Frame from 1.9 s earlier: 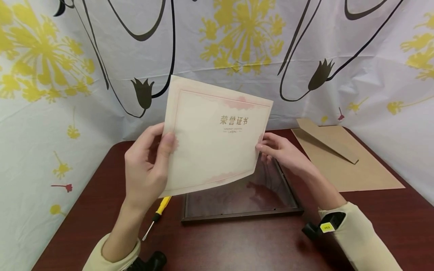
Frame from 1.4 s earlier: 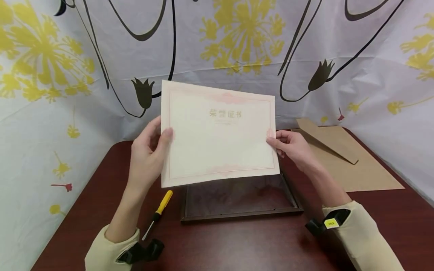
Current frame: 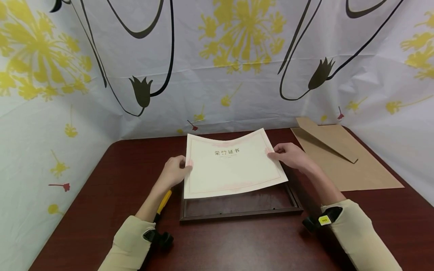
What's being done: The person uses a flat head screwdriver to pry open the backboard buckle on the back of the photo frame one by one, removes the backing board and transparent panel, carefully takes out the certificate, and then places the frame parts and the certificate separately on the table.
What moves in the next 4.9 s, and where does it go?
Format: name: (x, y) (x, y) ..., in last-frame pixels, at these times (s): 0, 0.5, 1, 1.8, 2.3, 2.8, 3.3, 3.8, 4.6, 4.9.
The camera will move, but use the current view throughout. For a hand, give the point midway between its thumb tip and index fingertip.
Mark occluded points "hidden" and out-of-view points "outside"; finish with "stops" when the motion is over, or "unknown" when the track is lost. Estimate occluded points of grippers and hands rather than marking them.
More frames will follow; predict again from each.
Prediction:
cream certificate with pink border: (233, 166) (234, 167) (237, 178) (241, 169) (247, 140) (255, 133) (258, 138) (258, 141) (259, 149) (260, 150)
dark brown photo frame: (238, 196) (238, 197) (241, 211) stops
transparent panel: (238, 200) (238, 203) (242, 218) (241, 209) stops
left hand: (193, 166) (194, 168) (195, 180) (197, 176) (205, 152) (212, 142) (219, 146) (219, 155) (222, 165) (222, 165)
right hand: (274, 156) (276, 160) (283, 170) (291, 168) (298, 141) (303, 136) (307, 140) (306, 146) (307, 155) (308, 154)

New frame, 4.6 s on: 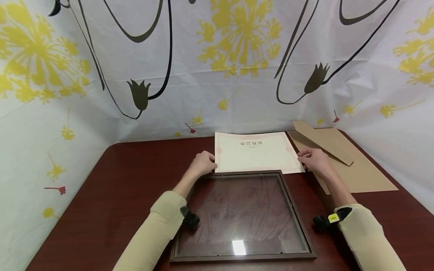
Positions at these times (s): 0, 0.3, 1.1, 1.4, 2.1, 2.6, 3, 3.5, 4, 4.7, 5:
left hand: (219, 167) (219, 167) (210, 161) (203, 162) (190, 175) (187, 185) (188, 185) (188, 177) (188, 174) stops
right hand: (303, 157) (304, 156) (293, 153) (287, 157) (284, 172) (284, 178) stops

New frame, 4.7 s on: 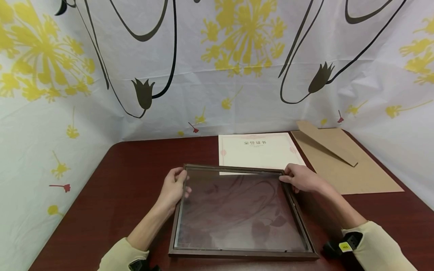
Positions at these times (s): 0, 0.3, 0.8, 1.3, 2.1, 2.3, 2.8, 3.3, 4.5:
transparent panel: (237, 206) (237, 206) (238, 207) (239, 209) (239, 210) (239, 210) (236, 210) (231, 209) (198, 174)
left hand: (188, 170) (189, 170) (191, 176) (192, 181) (193, 183) (194, 180) (197, 186) (193, 186) (157, 151)

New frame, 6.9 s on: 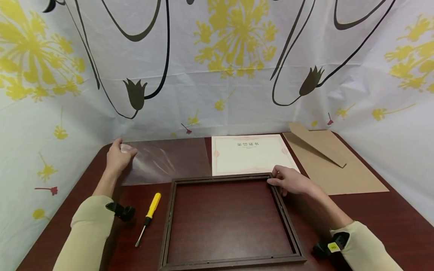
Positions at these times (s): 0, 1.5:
left hand: (132, 143) (149, 160)

